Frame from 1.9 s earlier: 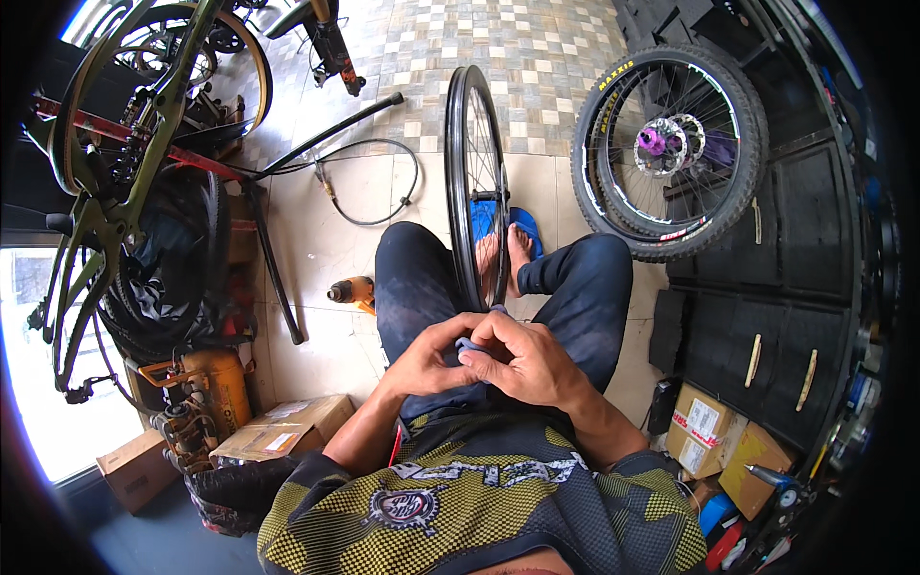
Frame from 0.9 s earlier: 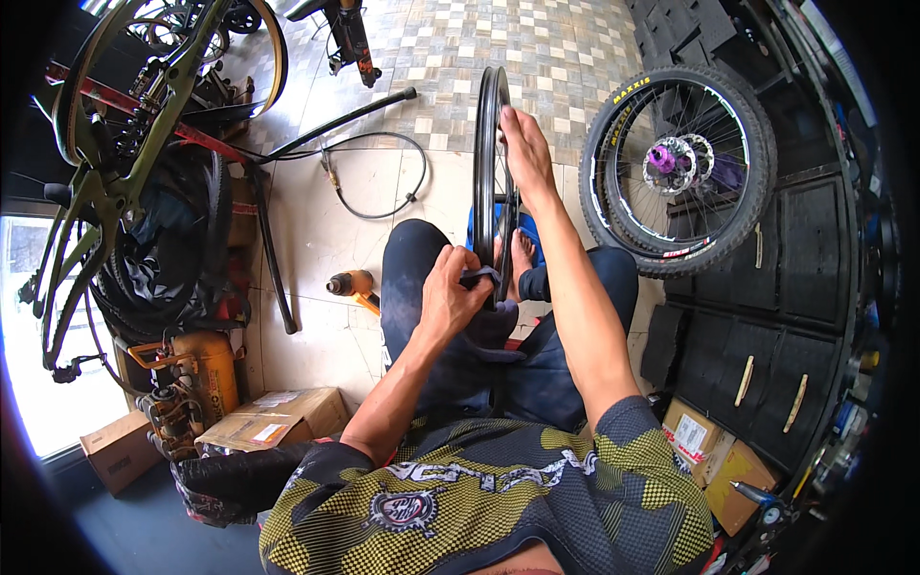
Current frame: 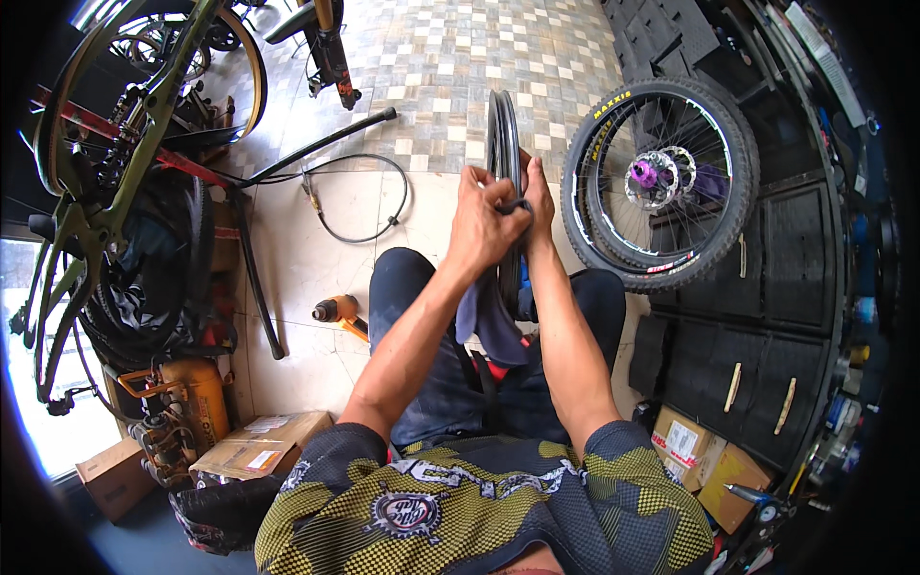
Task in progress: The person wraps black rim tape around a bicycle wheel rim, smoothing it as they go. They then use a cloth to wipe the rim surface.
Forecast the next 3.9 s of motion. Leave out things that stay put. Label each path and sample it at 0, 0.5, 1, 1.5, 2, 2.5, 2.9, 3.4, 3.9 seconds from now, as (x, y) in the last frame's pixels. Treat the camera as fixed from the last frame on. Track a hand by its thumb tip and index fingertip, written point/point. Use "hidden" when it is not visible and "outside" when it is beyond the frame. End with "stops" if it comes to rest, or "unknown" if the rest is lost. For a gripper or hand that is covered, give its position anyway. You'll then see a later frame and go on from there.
black bicycle wheel without tire: (505, 194) (500, 222) (496, 212) (503, 218) (537, 226) (487, 223) (473, 222) (471, 233) (467, 242)
purple-grey cloth: (492, 309) (473, 199) (467, 179) (480, 160) (475, 335) (474, 327) (467, 308) (442, 223) (421, 173)
left hand: (519, 213)/(505, 208) (507, 132)/(493, 140) (499, 95)/(495, 103) (516, 114)/(513, 120) (530, 347)/(527, 340) (488, 325)/(480, 323) (488, 257)/(476, 252) (458, 142)/(448, 137) (441, 115)/(438, 119)
right hand: (536, 156)/(506, 149) (526, 165)/(501, 156) (519, 169)/(499, 161) (556, 179)/(528, 189) (589, 133)/(535, 150) (522, 131)/(480, 160) (493, 160)/(462, 159) (486, 198)/(455, 192) (490, 275)/(473, 254)

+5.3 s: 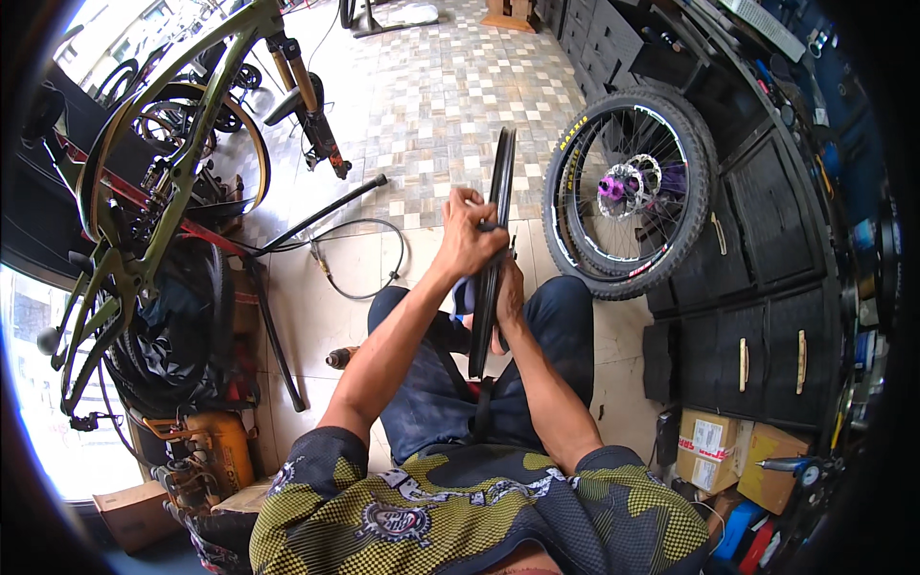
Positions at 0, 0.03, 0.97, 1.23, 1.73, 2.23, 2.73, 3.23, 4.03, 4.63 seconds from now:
black bicycle wheel without tire: (493, 256) (492, 256) (490, 250) (519, 235) (486, 240) (475, 248) (476, 247) (480, 246) (464, 242) (457, 247)
purple-grey cloth: (467, 287) (466, 284) (503, 221) (476, 289) (478, 304) (446, 289) (448, 220) (464, 245) (480, 319) (432, 250)
left hand: (499, 236)/(483, 232) (500, 224)/(483, 221) (507, 187)/(499, 191) (503, 325)/(489, 323) (493, 323)/(484, 318) (482, 201)/(465, 201) (478, 142)/(474, 147) (483, 237)/(470, 237) (482, 318)/(472, 314) (447, 167)/(432, 179)
right hand: (505, 250)/(484, 253) (503, 250)/(484, 252) (516, 243)/(503, 249) (562, 158)/(533, 162) (513, 207)/(500, 183) (490, 222)/(482, 199) (493, 221)/(484, 196) (519, 207)/(504, 194) (482, 229)/(469, 206) (473, 239)/(462, 218)

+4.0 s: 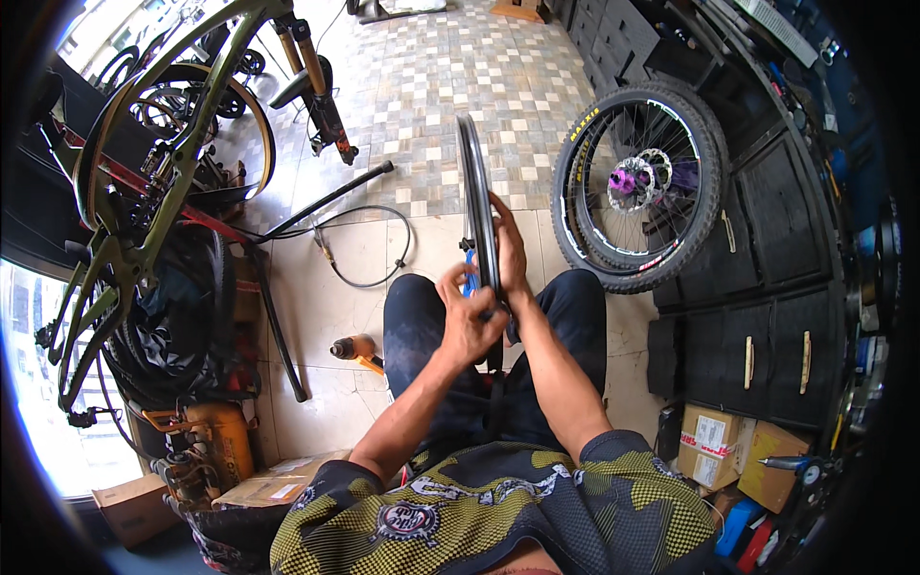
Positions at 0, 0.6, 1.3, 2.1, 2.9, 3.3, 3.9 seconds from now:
purple-grey cloth: (496, 316) (446, 244) (451, 215) (479, 283) (470, 284) (459, 247) (449, 200)
left hand: (498, 315)/(487, 311) (463, 159)/(448, 171) (462, 147)/(458, 149) (503, 311)/(493, 308) (505, 236)/(489, 233) (497, 185)/(478, 186) (469, 125)/(457, 131)
right hand: (499, 224)/(485, 200) (490, 234)/(478, 212) (506, 240)/(491, 232) (516, 193)/(503, 171) (513, 205)/(498, 182) (505, 205)/(492, 186) (493, 219)/(484, 198)

